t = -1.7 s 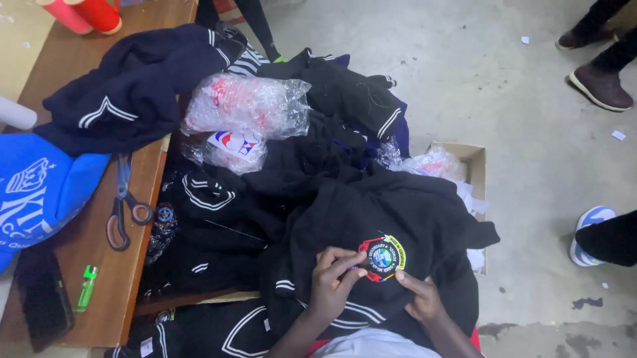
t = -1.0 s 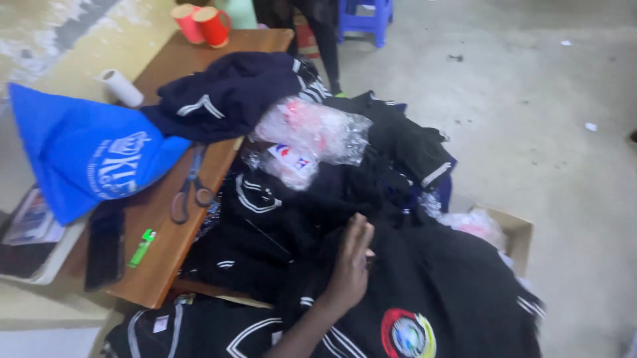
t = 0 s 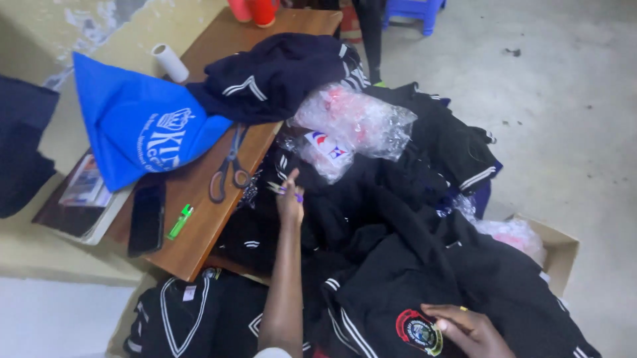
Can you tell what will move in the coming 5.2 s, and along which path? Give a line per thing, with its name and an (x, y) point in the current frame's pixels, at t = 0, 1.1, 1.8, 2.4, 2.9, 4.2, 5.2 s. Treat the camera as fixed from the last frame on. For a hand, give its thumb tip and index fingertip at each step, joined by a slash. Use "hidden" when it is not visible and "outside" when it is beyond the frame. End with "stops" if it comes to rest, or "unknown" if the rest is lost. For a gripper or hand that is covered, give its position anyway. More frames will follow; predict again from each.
black school sweater with crest: (428, 293) (384, 324) (377, 311) stops
black school sweater with crest: (323, 204) (478, 272) (497, 308) (485, 301) (481, 300) (483, 310) (481, 306)
purple thread snips: (285, 192) (388, 286) outside (431, 314) (428, 310) (453, 316) (458, 319)
left hand: (296, 187)/(299, 176) (402, 296)/(412, 269) outside (449, 314)/(460, 318) (437, 304)/(435, 275) (448, 322)/(455, 300) (448, 321)/(465, 306)
right hand: (440, 325)/(426, 313) (457, 341)/(441, 326) (497, 343)/(469, 317) (453, 318)/(439, 311) (486, 343)/(447, 319) (473, 341)/(456, 330) (472, 340)/(459, 331)

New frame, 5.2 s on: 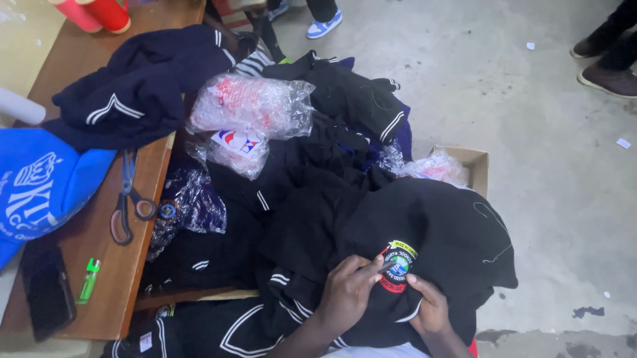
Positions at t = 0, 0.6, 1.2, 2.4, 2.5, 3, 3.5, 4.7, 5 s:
left hand: (375, 274)/(383, 257) (371, 265)/(376, 249) (387, 281)/(382, 262) (389, 283)/(383, 263) (388, 282)/(383, 262) (389, 284)/(383, 263) (389, 283)/(381, 262) (383, 278)/(383, 261) (383, 279)/(381, 262)
right hand: (410, 279)/(399, 275) (405, 284)/(388, 278) (392, 305)/(396, 283) (397, 287)/(393, 280) (393, 299)/(394, 282) (394, 295)/(395, 282) (394, 296)/(396, 280) (395, 297)/(396, 281) (399, 288)/(394, 278)

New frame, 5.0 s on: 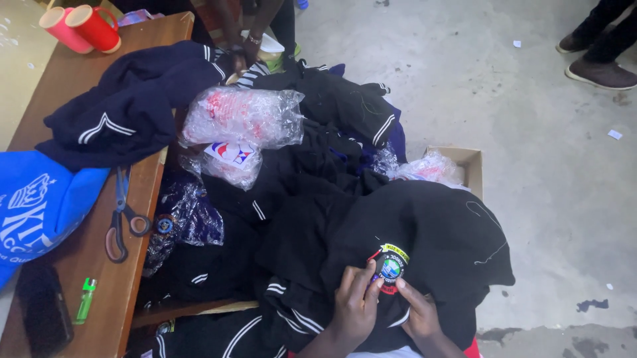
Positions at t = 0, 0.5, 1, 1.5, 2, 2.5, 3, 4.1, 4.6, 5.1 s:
purple thread snips: (376, 273) (377, 273) (375, 271) (379, 278) (379, 275) (379, 268) (376, 274) (357, 270) (360, 260) (363, 258)
left hand: (377, 279)/(374, 263) (379, 280)/(376, 261) (378, 277)/(377, 260) (387, 281)/(380, 262) (386, 281)/(377, 261) (380, 277)/(377, 259) (379, 279)/(372, 261) (357, 276)/(366, 265) (363, 267)/(375, 256) (363, 267)/(373, 255)
right hand: (397, 287)/(392, 278) (401, 279)/(387, 275) (403, 282)/(390, 280) (394, 299)/(403, 274) (406, 279)/(390, 275) (408, 270)/(376, 267) (409, 270)/(377, 265) (400, 304)/(401, 279) (407, 275)/(386, 268) (399, 302)/(400, 279)

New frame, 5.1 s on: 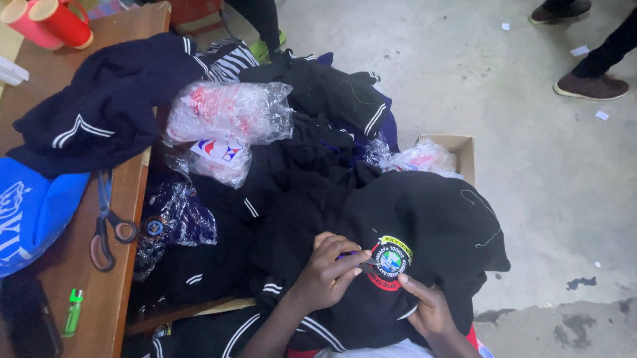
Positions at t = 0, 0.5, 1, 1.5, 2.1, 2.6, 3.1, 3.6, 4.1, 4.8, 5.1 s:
purple thread snips: (358, 259) (360, 258) (363, 259) (366, 261) (374, 270) (372, 277) (371, 284) (367, 286) (372, 277) (370, 268) (373, 268)
left hand: (359, 268)/(368, 255) (361, 271)/(373, 261) (368, 269)/(372, 259) (376, 267)/(376, 263) (388, 283)/(388, 266) (387, 286)/(385, 269) (385, 288)/(383, 271) (382, 290)/(379, 276) (383, 280)/(380, 267) (376, 275)/(375, 258) (380, 275)/(379, 260)
right hand: (396, 299)/(396, 276) (402, 278)/(384, 270) (396, 278)/(384, 265) (395, 279)/(385, 267) (435, 260)/(394, 255) (431, 265)/(393, 263) (423, 278)/(405, 262) (428, 269)/(387, 265) (417, 274)/(393, 260) (403, 294)/(398, 290) (417, 269)/(397, 262)

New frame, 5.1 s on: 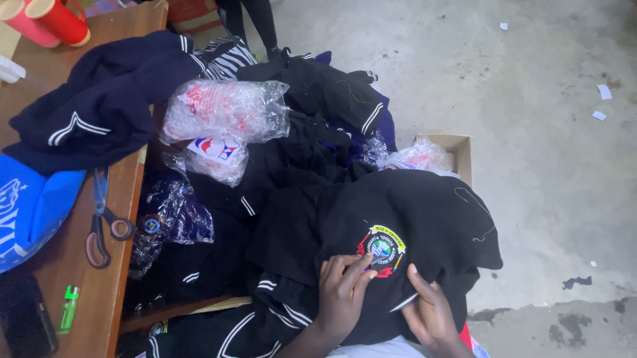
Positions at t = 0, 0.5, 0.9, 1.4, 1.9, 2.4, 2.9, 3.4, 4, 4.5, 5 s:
purple thread snips: (367, 264) (372, 260) (372, 261) (369, 260) (373, 257) (372, 271) (373, 271) (379, 274) (370, 260) (370, 262) (366, 270)
left hand: (374, 271)/(373, 256) (381, 266)/(380, 251) (380, 265)/(381, 252) (377, 260)/(378, 247) (377, 260)/(378, 248) (383, 275)/(385, 263) (385, 277)/(387, 264) (384, 277)/(386, 269) (384, 263)/(387, 253) (380, 261)/(384, 254) (368, 279)/(365, 262)
right hand: (411, 264)/(391, 258) (409, 265)/(392, 259) (409, 267)/(390, 259) (408, 267)/(387, 261) (406, 270)/(393, 251) (410, 263)/(398, 253) (411, 263)/(401, 252) (411, 265)/(400, 255) (407, 266)/(390, 254) (405, 267)/(391, 255) (404, 270)/(399, 244)

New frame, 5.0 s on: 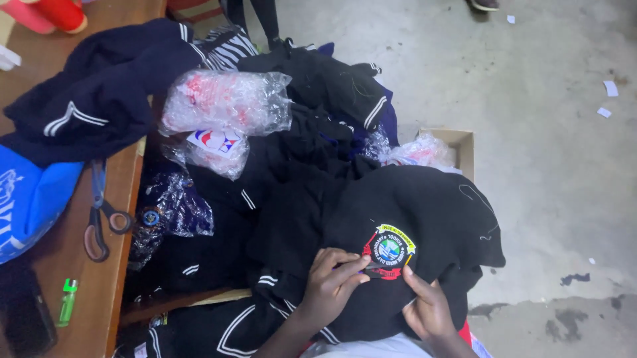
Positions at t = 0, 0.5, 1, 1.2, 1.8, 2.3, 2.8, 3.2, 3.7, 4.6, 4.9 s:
purple thread snips: (368, 266) (360, 267) (361, 280) (362, 283) (363, 281) (365, 277) (365, 276) (364, 274) (355, 277) stops
left hand: (369, 274)/(368, 258) (361, 273)/(358, 256) (369, 287)/(360, 268) (372, 288)/(362, 270) (372, 285)/(365, 268) (372, 283)/(363, 264) (368, 282)/(363, 265) (368, 281)/(363, 264) (366, 281)/(359, 264) stops
right hand: (405, 266)/(401, 239) (389, 284)/(391, 254) (403, 287)/(382, 274) (395, 283)/(380, 272) (381, 276)/(383, 261) (378, 283)/(373, 270) (386, 284)/(376, 272) (381, 281)/(377, 266) (387, 274)/(377, 263) (389, 280)/(382, 263) (388, 280)/(382, 270)

